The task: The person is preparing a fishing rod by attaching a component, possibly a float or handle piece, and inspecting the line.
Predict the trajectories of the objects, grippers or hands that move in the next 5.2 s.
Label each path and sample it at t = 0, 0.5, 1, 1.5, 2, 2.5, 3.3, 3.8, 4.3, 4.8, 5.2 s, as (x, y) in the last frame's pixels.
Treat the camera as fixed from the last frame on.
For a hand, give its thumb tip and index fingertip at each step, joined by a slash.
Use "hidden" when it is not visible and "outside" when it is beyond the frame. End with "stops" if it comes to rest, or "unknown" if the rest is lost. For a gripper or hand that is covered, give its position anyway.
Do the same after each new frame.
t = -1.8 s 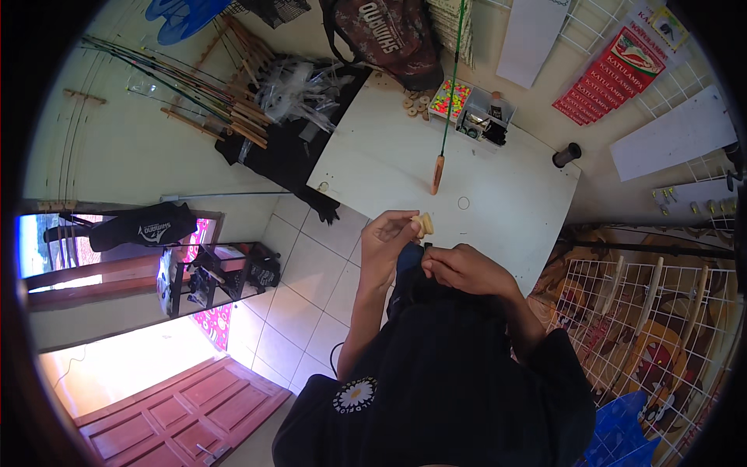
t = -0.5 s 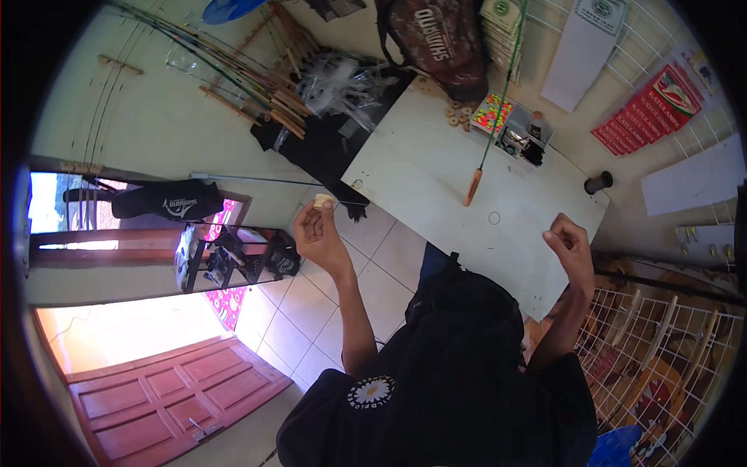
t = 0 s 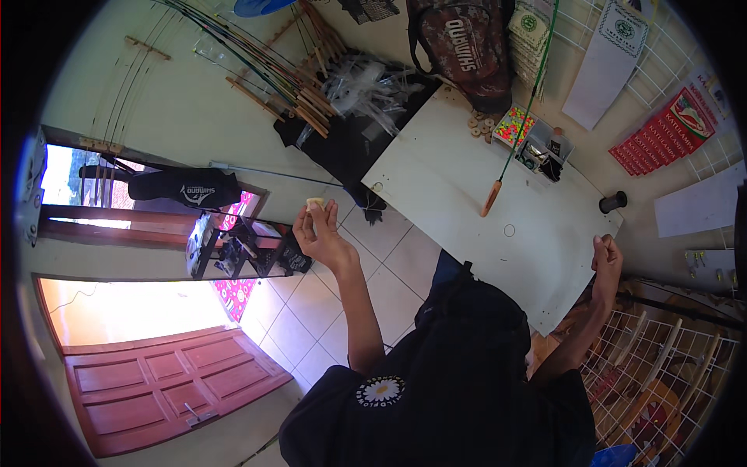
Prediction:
small wooden line spool: (315, 204) (305, 208) (364, 194) (452, 216) (414, 200) (454, 230) (480, 263) (476, 276) (469, 268) (468, 264) (444, 220)
left hand: (313, 205)/(308, 210) (298, 211)/(296, 209) (362, 206)/(346, 190) (450, 231)/(438, 208) (409, 209)/(401, 192) (439, 227)/(443, 214) (477, 258)/(479, 245) (472, 268)/(474, 258) (466, 266)/(467, 256) (465, 265)/(466, 251) (439, 222)/(436, 210)
right hand: (594, 238)/(602, 258) (611, 230)/(611, 252) (574, 229)/(582, 223) (456, 239)/(464, 200) (462, 257)/(457, 254) (481, 246)/(473, 252) (491, 256)/(496, 253) (489, 260)/(494, 258) (486, 260)/(488, 261) (485, 255)/(485, 256) (459, 291)/(456, 295)

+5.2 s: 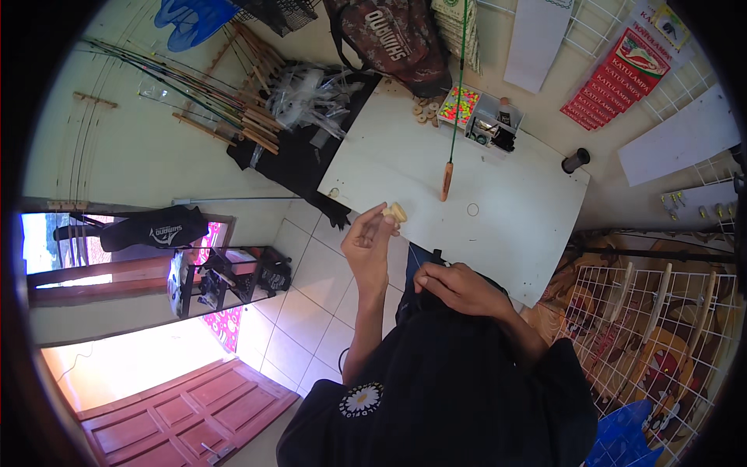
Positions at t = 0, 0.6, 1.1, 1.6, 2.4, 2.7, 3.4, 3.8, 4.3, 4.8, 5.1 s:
small wooden line spool: (396, 214) (415, 256) (409, 231) (416, 233) (422, 247) (412, 222) (416, 210) (411, 187) (429, 199) (415, 176) (401, 162)
left hand: (391, 217)/(386, 206) (405, 250)/(412, 241) (396, 227)/(405, 218) (408, 231)/(413, 222) (420, 247)/(420, 234) (405, 223)/(403, 209) (409, 211)/(411, 196) (412, 194)/(403, 180) (425, 202)/(425, 184) (420, 181)/(412, 170) (403, 162)/(400, 158)
right hand: (425, 282)/(423, 286) (446, 236)/(448, 245) (427, 278)/(429, 282) (424, 277)/(425, 273) (435, 236)/(439, 231) (421, 247)/(423, 246) (426, 218)/(428, 215) (429, 204)/(429, 198) (437, 193)/(438, 187) (440, 188)/(441, 182) (486, 124)/(501, 106)

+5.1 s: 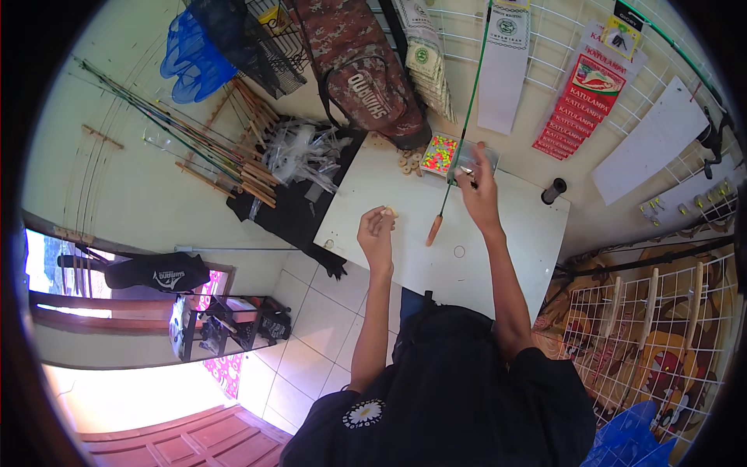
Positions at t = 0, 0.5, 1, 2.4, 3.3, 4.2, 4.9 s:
small wooden line spool: (388, 214) (403, 254) (398, 285) (425, 285) (410, 253) (425, 263) (419, 235)
left hand: (389, 214)/(386, 210) (406, 252)/(400, 248) (405, 283)/(399, 280) (429, 284)/(426, 281) (403, 252)/(407, 244) (422, 266)/(422, 253) (409, 235)/(409, 224)
right hand: (460, 171)/(473, 153) (442, 174)/(441, 168) (442, 173)/(447, 174) (461, 209)/(463, 191) (427, 269)/(425, 265) (435, 255)/(432, 250) (440, 237)/(436, 230)

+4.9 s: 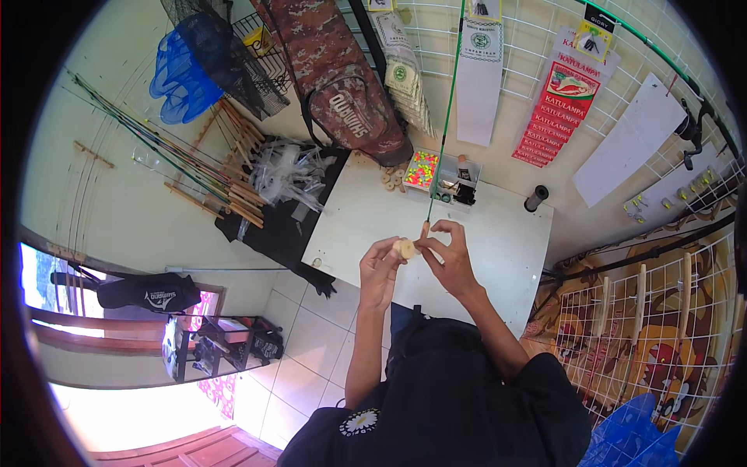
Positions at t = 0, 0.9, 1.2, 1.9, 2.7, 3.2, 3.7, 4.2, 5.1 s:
small wooden line spool: (404, 249) (448, 220) (445, 188) (404, 198) (430, 246) (419, 251) (413, 250) (411, 249) (397, 255)
left hand: (394, 250)/(394, 238) (435, 222)/(436, 216) (414, 195)/(414, 192) (402, 195)/(404, 191) (434, 244)/(434, 240) (432, 250)/(430, 243) (422, 250)/(420, 245) (421, 250)/(420, 246) (401, 258)/(404, 256)
right hand: (424, 250)/(420, 243) (448, 229)/(448, 208) (444, 194)/(445, 180) (436, 195)/(441, 183) (444, 202)/(446, 195) (433, 198)/(433, 196) (431, 219)/(431, 218) (431, 218)/(435, 213) (406, 256)/(405, 250)

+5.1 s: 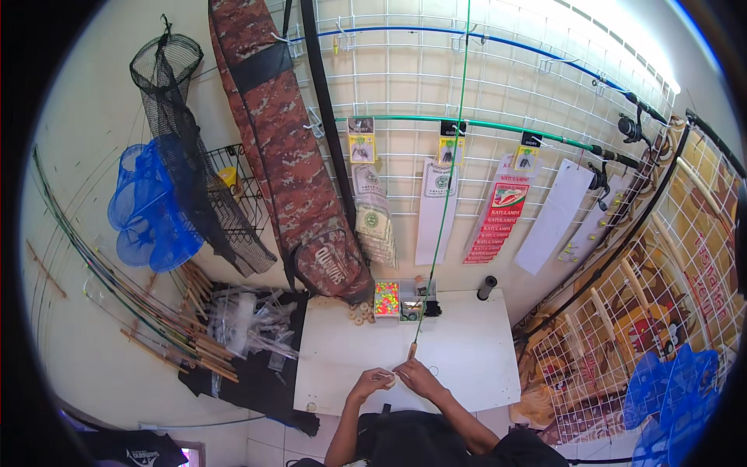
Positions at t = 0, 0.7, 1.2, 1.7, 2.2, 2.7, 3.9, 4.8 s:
small wooden line spool: (386, 378) (380, 368) (385, 352) (391, 352) (388, 351) (390, 344) (400, 354) (411, 354)
left hand: (393, 379)/(393, 376) (375, 363)/(379, 362) (382, 349)/(385, 340) (391, 351)/(391, 346) (389, 350)/(387, 347) (383, 342)/(386, 339) (398, 351)/(399, 346) (410, 359)/(410, 350)
right hand: (399, 376)/(396, 371) (396, 369)/(396, 366) (398, 356)/(397, 352) (406, 349)/(407, 347) (397, 359)/(398, 357) (399, 356)/(397, 352) (408, 345)/(405, 337) (413, 351)/(417, 340)

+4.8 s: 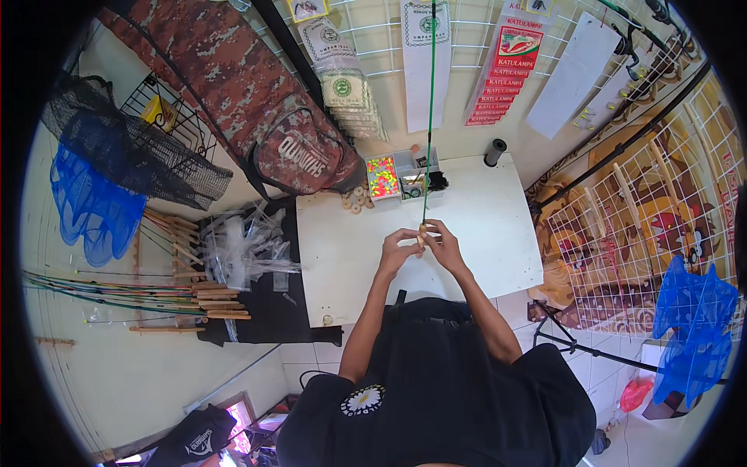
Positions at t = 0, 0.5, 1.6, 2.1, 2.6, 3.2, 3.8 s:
rubber band: hidden hidden (447, 254) (441, 243) (430, 242) (426, 245) (425, 246)
right hand: (423, 235)/(426, 221) (423, 245)/(426, 227) (450, 251)/(454, 250) (445, 240)/(447, 235) (427, 250)/(430, 235) (421, 254)/(423, 230) (436, 225)/(422, 228)

